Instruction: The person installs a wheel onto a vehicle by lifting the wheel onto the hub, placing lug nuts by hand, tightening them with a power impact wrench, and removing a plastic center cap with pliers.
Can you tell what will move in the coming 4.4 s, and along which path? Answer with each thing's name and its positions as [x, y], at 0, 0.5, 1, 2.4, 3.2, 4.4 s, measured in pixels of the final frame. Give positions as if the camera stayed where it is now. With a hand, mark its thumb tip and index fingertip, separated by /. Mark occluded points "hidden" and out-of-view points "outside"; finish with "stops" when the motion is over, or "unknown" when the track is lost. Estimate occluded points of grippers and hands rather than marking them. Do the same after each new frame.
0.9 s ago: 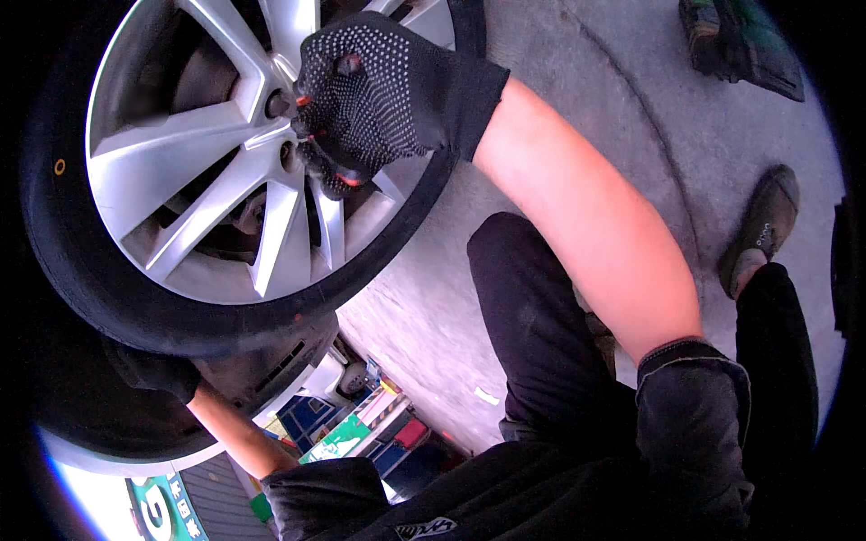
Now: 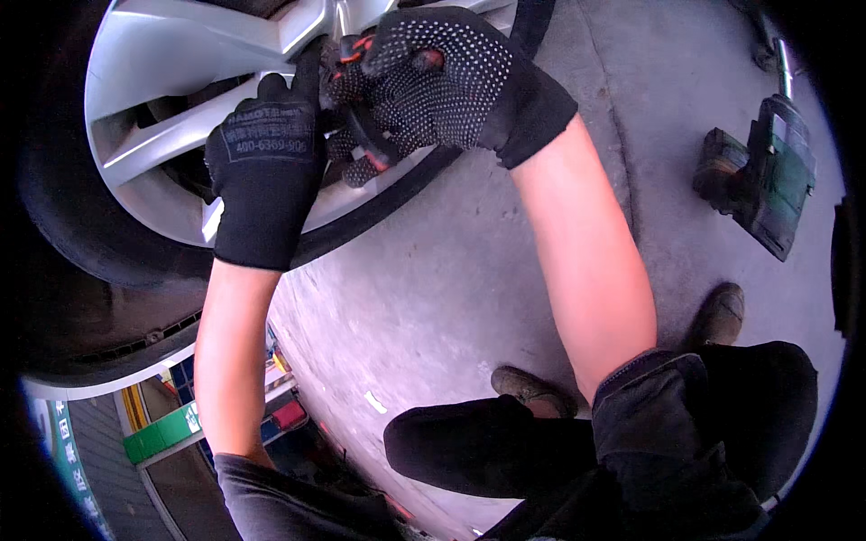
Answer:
orange-handled pliers: [346, 65] [366, 64] [367, 64] [413, 78] [457, 126] [421, 159]
left hand: [298, 128]/[305, 65] [318, 117]/[308, 73] [367, 85]/[375, 61] [381, 76]/[393, 64] [415, 81]/[434, 76] [406, 163]/[424, 149]
right hand: [385, 58]/[345, 72] [385, 95]/[365, 85] [406, 107]/[391, 106] [431, 117]/[408, 110] [482, 141]/[464, 141] [383, 109]/[391, 106]

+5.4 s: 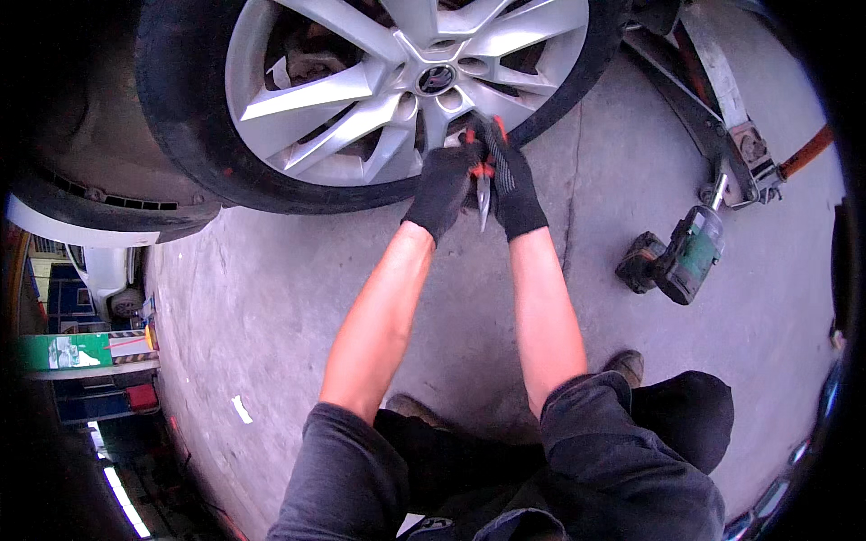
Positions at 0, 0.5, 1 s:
orange-handled pliers: [483, 169] [519, 242] [528, 265]
left hand: [480, 152]/[481, 156] [480, 119]/[476, 114] [547, 242]/[552, 260]
right hand: [484, 134]/[473, 132] [510, 232]/[518, 235] [685, 223]/[737, 219]

